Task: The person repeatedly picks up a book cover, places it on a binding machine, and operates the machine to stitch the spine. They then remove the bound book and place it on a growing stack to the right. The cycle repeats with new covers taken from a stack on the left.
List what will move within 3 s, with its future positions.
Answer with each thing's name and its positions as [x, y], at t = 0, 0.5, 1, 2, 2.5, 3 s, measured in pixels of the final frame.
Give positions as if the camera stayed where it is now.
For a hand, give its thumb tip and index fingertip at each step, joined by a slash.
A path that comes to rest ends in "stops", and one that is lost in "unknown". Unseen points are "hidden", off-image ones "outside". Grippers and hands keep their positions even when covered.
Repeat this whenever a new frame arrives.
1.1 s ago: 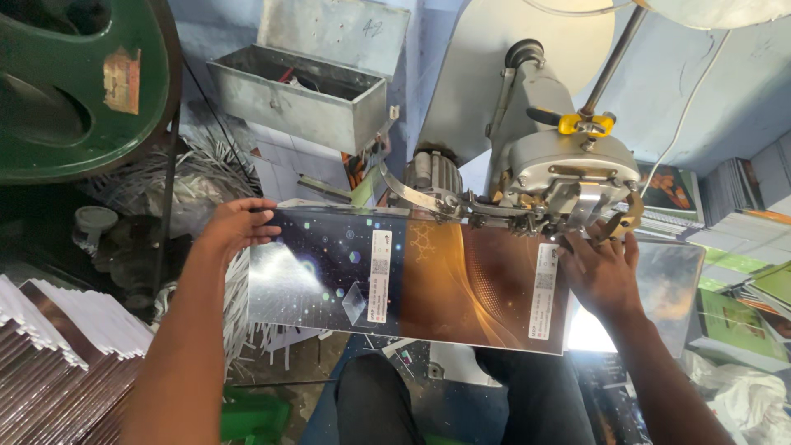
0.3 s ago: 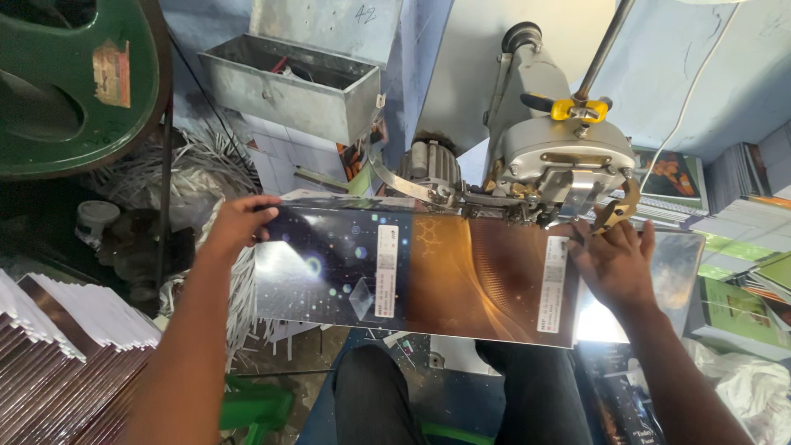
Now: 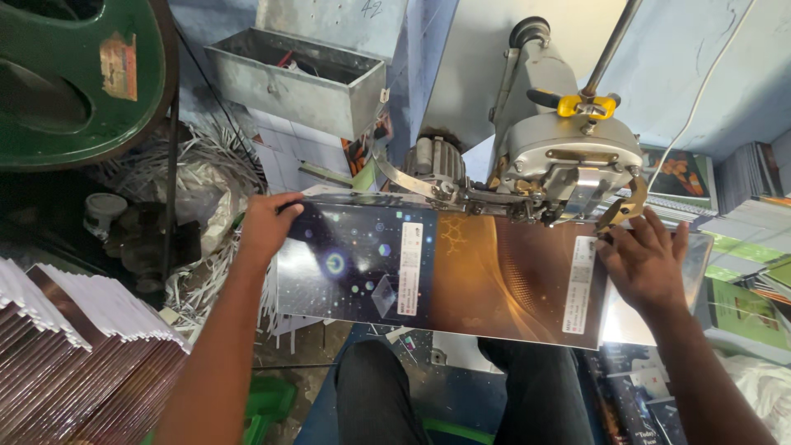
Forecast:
glossy blue and brown book: [440, 272] [471, 276] [485, 278] [519, 281] [567, 283] [584, 286]
left hand: [301, 208]/[298, 193] [327, 213]/[324, 197] [342, 215]/[339, 200] [370, 229]/[354, 216] [403, 246]/[408, 227] [418, 247]/[424, 229]
right hand: [601, 251]/[610, 229] [635, 252]/[638, 224] [654, 252]/[655, 223] [660, 245]/[672, 231] [574, 248]/[589, 219] [589, 251]/[608, 240]

